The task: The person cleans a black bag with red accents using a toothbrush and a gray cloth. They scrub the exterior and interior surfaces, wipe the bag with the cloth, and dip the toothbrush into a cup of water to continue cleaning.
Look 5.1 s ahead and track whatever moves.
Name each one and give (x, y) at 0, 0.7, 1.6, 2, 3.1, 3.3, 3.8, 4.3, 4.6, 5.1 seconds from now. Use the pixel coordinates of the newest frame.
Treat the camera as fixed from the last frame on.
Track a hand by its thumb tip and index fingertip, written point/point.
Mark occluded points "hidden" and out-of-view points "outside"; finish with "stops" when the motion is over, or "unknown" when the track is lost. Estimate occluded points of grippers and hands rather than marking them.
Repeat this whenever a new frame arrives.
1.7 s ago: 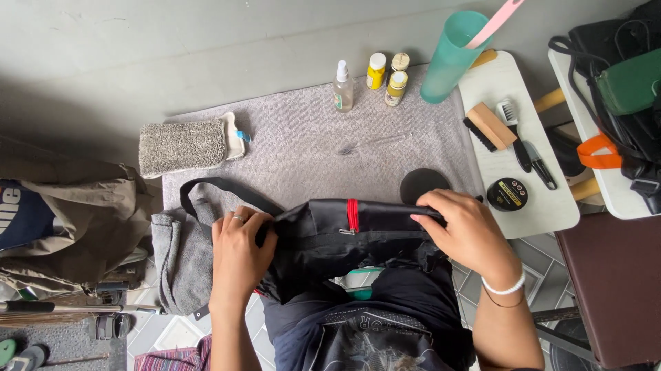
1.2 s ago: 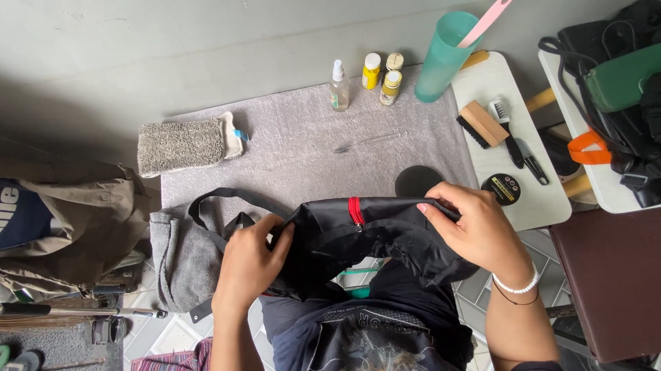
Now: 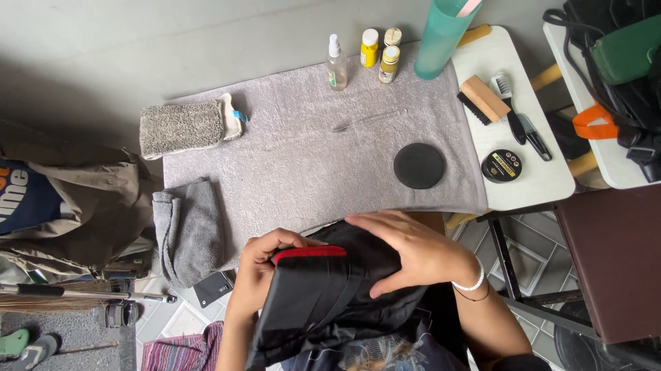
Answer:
black bag with red zippers: (336, 289) (330, 256) (333, 238) (337, 232) (314, 214) (310, 220) (331, 235) (335, 222) (332, 193) (339, 192)
left hand: (310, 257)/(308, 255) (231, 217)/(246, 198) (317, 245)/(279, 162) (350, 214)/(345, 211) (248, 197)/(227, 176) (225, 218)/(200, 188) (182, 282)/(239, 238) (286, 234)/(271, 211) (277, 168)/(279, 179) (309, 180)/(293, 168)
right hand: (372, 298)/(348, 221) (400, 212)/(391, 189) (366, 199)/(356, 189) (352, 249)/(379, 159) (446, 232)/(385, 205) (455, 263)/(368, 207) (402, 187)/(413, 175) (372, 177)/(378, 154) (354, 135)/(371, 110) (378, 114)/(359, 120)

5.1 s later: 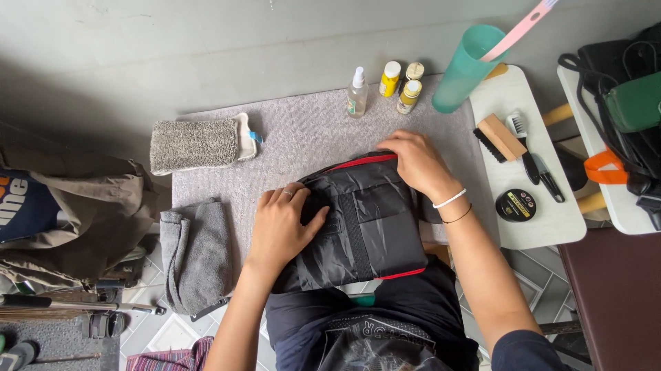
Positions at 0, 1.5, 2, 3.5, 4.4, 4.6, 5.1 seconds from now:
black bag with red zippers: (353, 222) (339, 208) (341, 206) (353, 198) (348, 202) stops
clear toothbrush: hidden (371, 139) (365, 148) (499, 48) (352, 176) (352, 174) (349, 180)
left hand: (324, 209)/(308, 195) (292, 178)/(272, 163) (346, 212)/(318, 165) (363, 203)/(343, 160) (325, 182)/(312, 164) (319, 181)/(309, 161) (314, 186)/(308, 170)
right hand: (396, 145)/(377, 150) (364, 147)/(362, 128) (355, 155)/(350, 145) (517, 45)/(503, 54) (360, 179)/(348, 171) (359, 180)/(350, 173) (356, 188)/(347, 181)

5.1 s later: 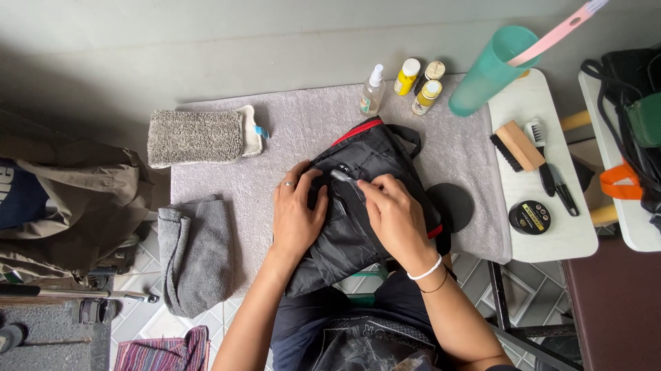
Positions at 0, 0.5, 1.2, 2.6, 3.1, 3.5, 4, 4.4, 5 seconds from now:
clear toothbrush: (362, 187) (364, 189) (358, 173) (374, 180) (393, 173) (388, 179) (382, 165) (372, 165) (357, 178)
left hand: (324, 190)/(319, 173) (323, 191)/(310, 162) (317, 186)/(309, 168) (315, 188)/(316, 170) (315, 188)/(315, 168) (316, 188)/(316, 169) (317, 190)/(317, 169) (318, 190)/(316, 169) (311, 186)/(311, 165)
right hand: (369, 195)/(359, 187) (371, 197)/(359, 191) (362, 181)/(354, 173) (383, 185)/(371, 179) (399, 180)/(390, 173) (394, 187)/(385, 179) (387, 172)/(377, 164) (379, 172)/(368, 165) (362, 182)/(354, 177)

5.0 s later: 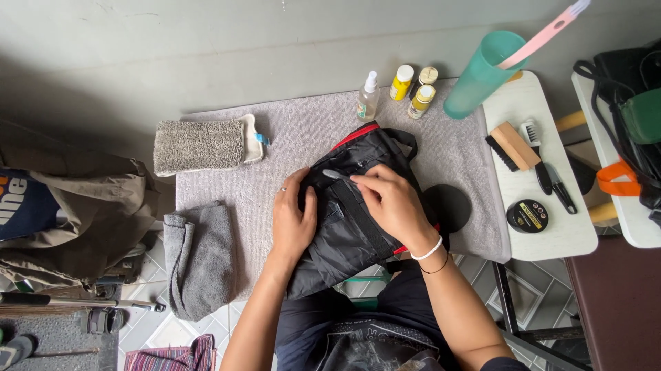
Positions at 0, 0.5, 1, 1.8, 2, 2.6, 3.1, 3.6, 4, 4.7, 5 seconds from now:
clear toothbrush: (354, 180) (363, 180) (351, 189) (347, 185) (359, 179) (367, 180) (381, 175) (374, 175) (365, 168) (383, 163) (375, 169)
right hand: (359, 185)/(351, 180) (370, 187)/(359, 181) (356, 193)/(347, 188) (352, 189)/(342, 185) (366, 184)/(355, 179) (373, 188)/(365, 181) (386, 184)/(378, 175) (381, 182)/(370, 175) (372, 176)/(362, 170) (390, 170)/(380, 167) (383, 172)/(374, 168)

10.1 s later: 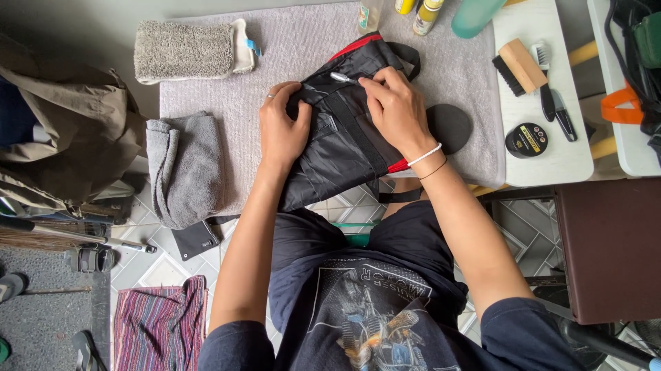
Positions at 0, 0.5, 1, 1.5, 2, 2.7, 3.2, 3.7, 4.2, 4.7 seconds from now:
clear toothbrush: (362, 82) (363, 82) (362, 82) (368, 78) (366, 80) (363, 81) (378, 78) (362, 93) (336, 101) (361, 78)
left hand: (301, 102)/(301, 87) (302, 102)/(302, 88) (302, 102)/(302, 88) (302, 103)/(302, 88) (301, 101)/(302, 88) (302, 102)/(302, 87) (300, 105)/(296, 82) (304, 107)/(296, 82) (291, 109)/(281, 92) (290, 106)/(290, 98)
right hand: (371, 89)/(361, 80) (372, 88)/(362, 79) (373, 89)/(362, 79) (376, 86)/(366, 76) (375, 86)/(365, 77) (372, 88)/(362, 78) (385, 83)/(375, 79) (369, 98)/(360, 93) (342, 103)/(333, 102) (368, 84)/(359, 77)

